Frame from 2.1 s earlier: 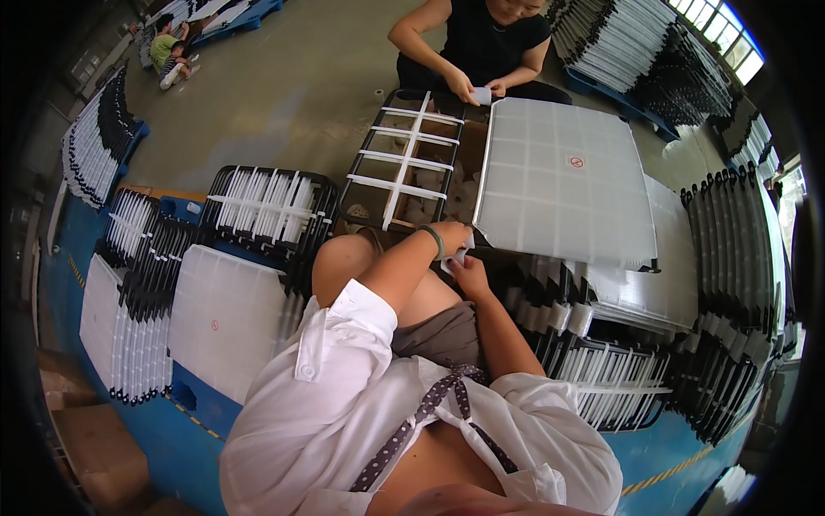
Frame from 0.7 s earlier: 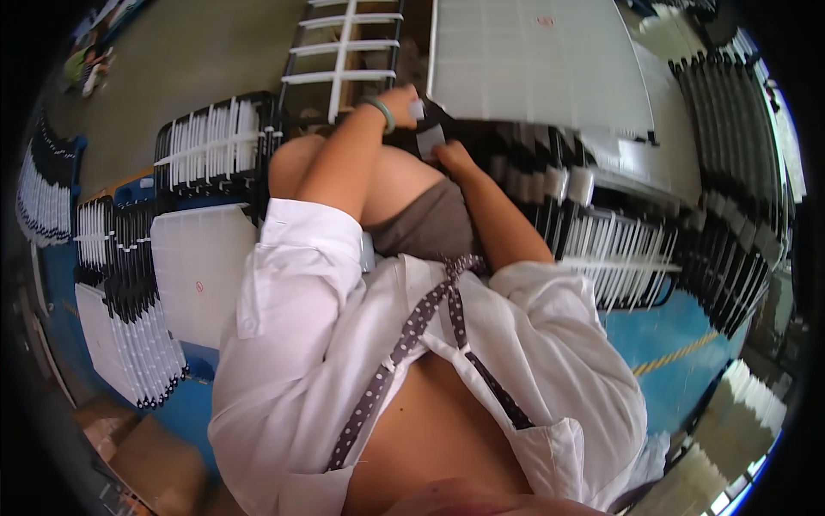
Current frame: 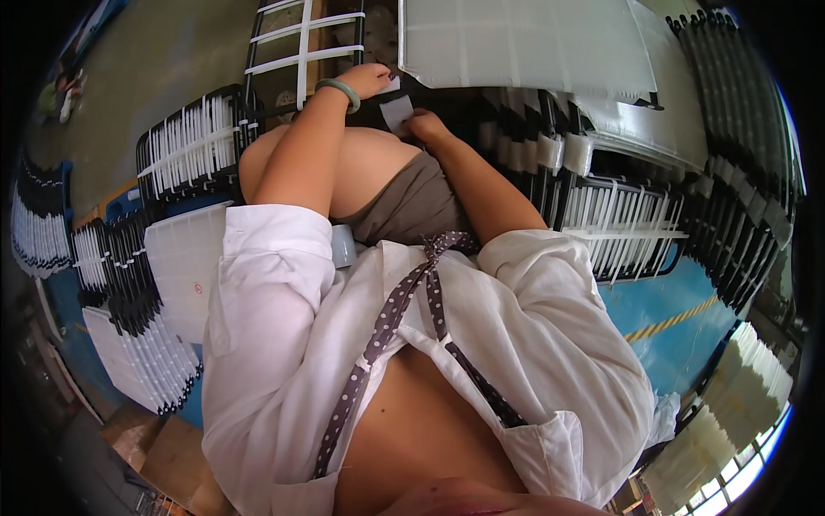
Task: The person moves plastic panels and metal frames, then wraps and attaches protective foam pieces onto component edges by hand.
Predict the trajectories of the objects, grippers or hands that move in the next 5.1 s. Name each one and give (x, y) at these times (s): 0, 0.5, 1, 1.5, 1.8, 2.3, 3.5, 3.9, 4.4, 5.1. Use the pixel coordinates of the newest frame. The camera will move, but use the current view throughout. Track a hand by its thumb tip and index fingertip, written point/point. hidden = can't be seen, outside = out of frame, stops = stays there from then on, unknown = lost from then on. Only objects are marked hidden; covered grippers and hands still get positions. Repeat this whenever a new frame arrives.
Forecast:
white foam strip: (396, 108) (394, 101) (395, 101) (393, 100) (393, 97) (393, 92) stops
left hand: (389, 80)/(387, 77) (393, 90)/(394, 79) (387, 95)/(389, 84) (386, 81)/(391, 76) (387, 94)/(395, 80) (385, 95)/(396, 80) (369, 101)/(386, 69) (370, 99)/(377, 78) (369, 77)/(373, 73) (377, 87)/(374, 83)
right hand: (401, 121)/(399, 114) (402, 112)/(399, 111) (399, 106)/(397, 103) (397, 101)/(392, 99) (393, 105)/(389, 100) (387, 108)/(390, 99) (383, 99)/(389, 86) (381, 101)/(392, 84) (379, 98)/(385, 84) (381, 99)/(387, 92)

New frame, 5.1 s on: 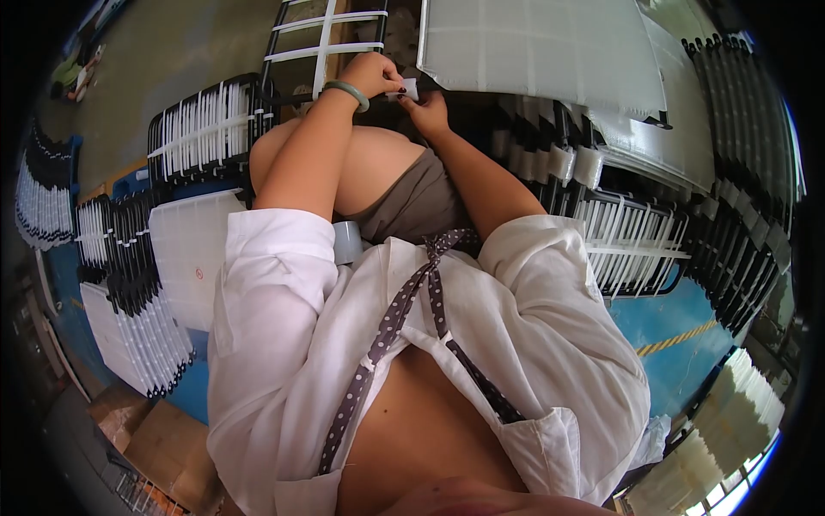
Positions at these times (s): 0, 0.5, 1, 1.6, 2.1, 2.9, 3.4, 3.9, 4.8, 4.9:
left hand: (396, 86)/(394, 82) (396, 102)/(409, 77) (395, 100)/(409, 77) (392, 98)/(407, 76) (391, 102)/(406, 79) (396, 95)/(408, 79) (398, 89)/(403, 80) (399, 88)/(406, 79) (398, 96)/(404, 80) (395, 97)/(401, 83)

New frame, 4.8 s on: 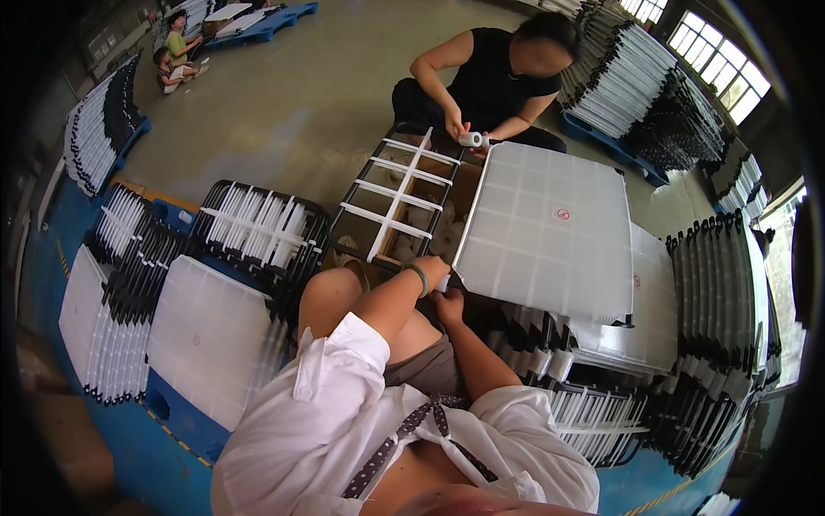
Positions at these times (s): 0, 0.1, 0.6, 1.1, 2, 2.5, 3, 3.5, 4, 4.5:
white foam strip: (442, 283) (443, 282) (442, 284) (443, 284) (439, 281) (440, 282) (437, 281) (436, 281) (437, 229) hidden
left hand: (431, 286)/(440, 275) (429, 286)/(437, 276) (428, 283)/(435, 277) (429, 284)/(434, 277) (430, 283)/(439, 275) (430, 283)/(440, 273) (430, 284)/(441, 274) (428, 280)/(440, 271) (429, 238)/(429, 223) (363, 165)/(356, 160)
right hand: (432, 289)/(434, 288) (430, 290)/(432, 289) (430, 290)/(433, 288) (431, 290)/(431, 287) (436, 294)/(436, 283) (433, 292)/(436, 282) (432, 288)/(437, 284) (435, 293)/(440, 288) (443, 307)/(440, 306) (452, 203)/(455, 202)

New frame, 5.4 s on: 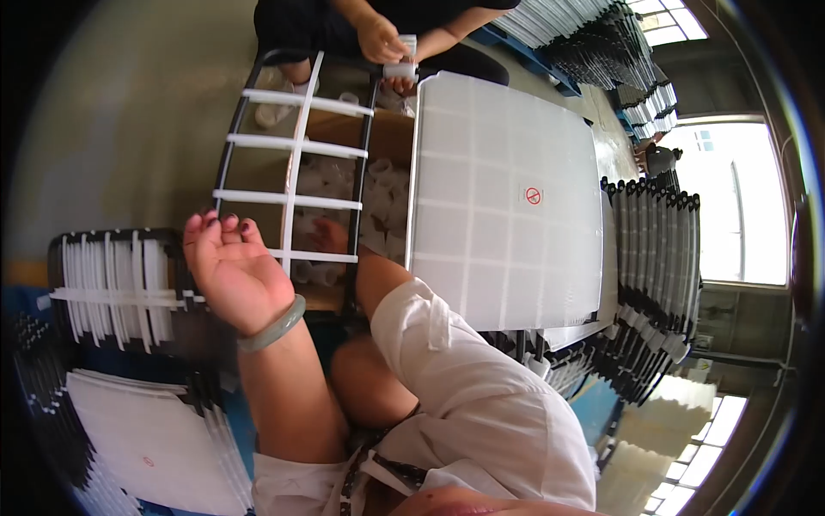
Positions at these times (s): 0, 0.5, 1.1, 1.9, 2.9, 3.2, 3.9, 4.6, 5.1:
white foam strip: hidden (388, 202) (445, 359) (418, 328) (370, 306) (366, 310) (373, 328) (387, 322) (381, 317)
left hand: (209, 226)/(194, 216) (300, 227)/(283, 206) (444, 387)/(463, 358) (419, 331)/(414, 307) (377, 318)/(381, 280) (372, 317)/(377, 297) (372, 319)/(386, 301) (373, 315)/(382, 292) (366, 307)/(368, 297)
right hand: (351, 226)/(344, 229) (375, 218)/(371, 209) (449, 344)/(435, 340) (439, 349)/(430, 342) (368, 323)/(367, 312) (365, 322)/(361, 306) (366, 339)/(361, 335) (383, 349)/(377, 348) (377, 351)/(376, 343)

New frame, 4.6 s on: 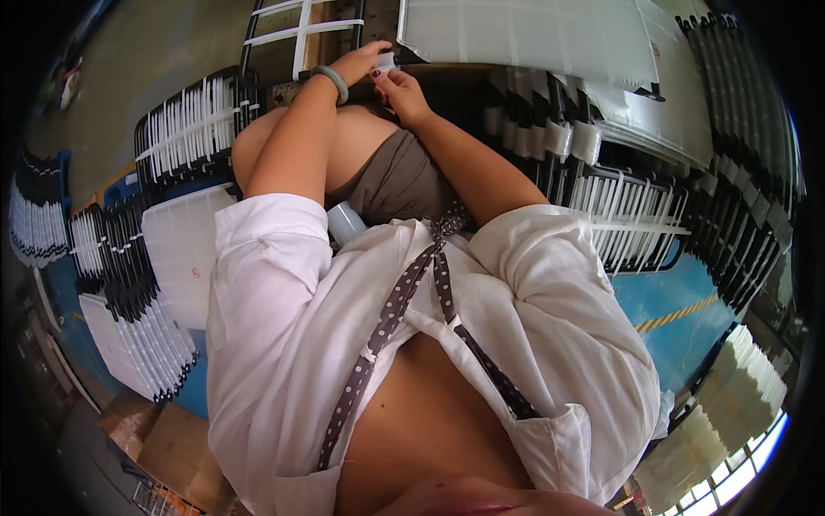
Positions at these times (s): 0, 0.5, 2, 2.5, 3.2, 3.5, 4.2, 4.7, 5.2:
roll of clear tape: (344, 223) (344, 223) (424, 53) (405, 71) (402, 66) stops
left hand: (376, 62)/(388, 47) (368, 55)/(370, 48) (385, 41)/(381, 40) (385, 58)/(388, 52) (380, 58)/(381, 58) stops
right hand: (374, 77)/(372, 81) (373, 84)/(374, 79) (447, 63)/(415, 58) (416, 76)/(403, 72) (398, 87)/(422, 56) (399, 85)/(419, 52) stops

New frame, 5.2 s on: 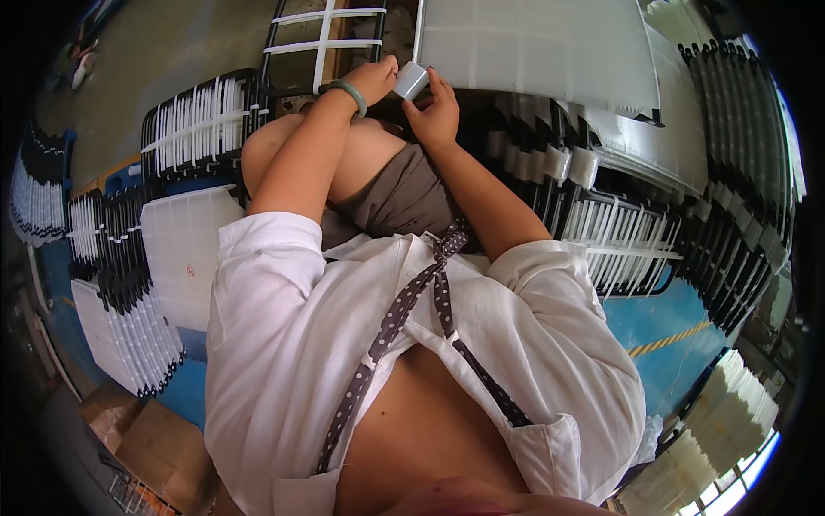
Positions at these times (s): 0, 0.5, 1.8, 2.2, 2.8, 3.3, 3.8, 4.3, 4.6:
white foam strip: hidden hidden (395, 86) (397, 86) (398, 88) (396, 80) (402, 81) (419, 87) (415, 89)
roll of clear tape: (411, 81) (411, 81) (397, 106) (398, 106) (407, 107) (407, 100) (415, 97) hidden hidden
left hand: (394, 75)/(391, 70) (395, 72)/(390, 68) (386, 68)/(385, 67) (385, 71)/(391, 72) (381, 101)/(396, 83) (390, 90)/(392, 77) (394, 92)/(397, 78) (417, 101)/(412, 78) (411, 103)/(410, 84)
right hand: (408, 103)/(429, 70) (409, 102)/(430, 70) (400, 122)/(415, 113) (401, 123)/(414, 113) (408, 110)/(414, 106) (411, 103)/(417, 92) (412, 97)/(419, 91) (405, 95)/(412, 80) (407, 98)/(410, 84)

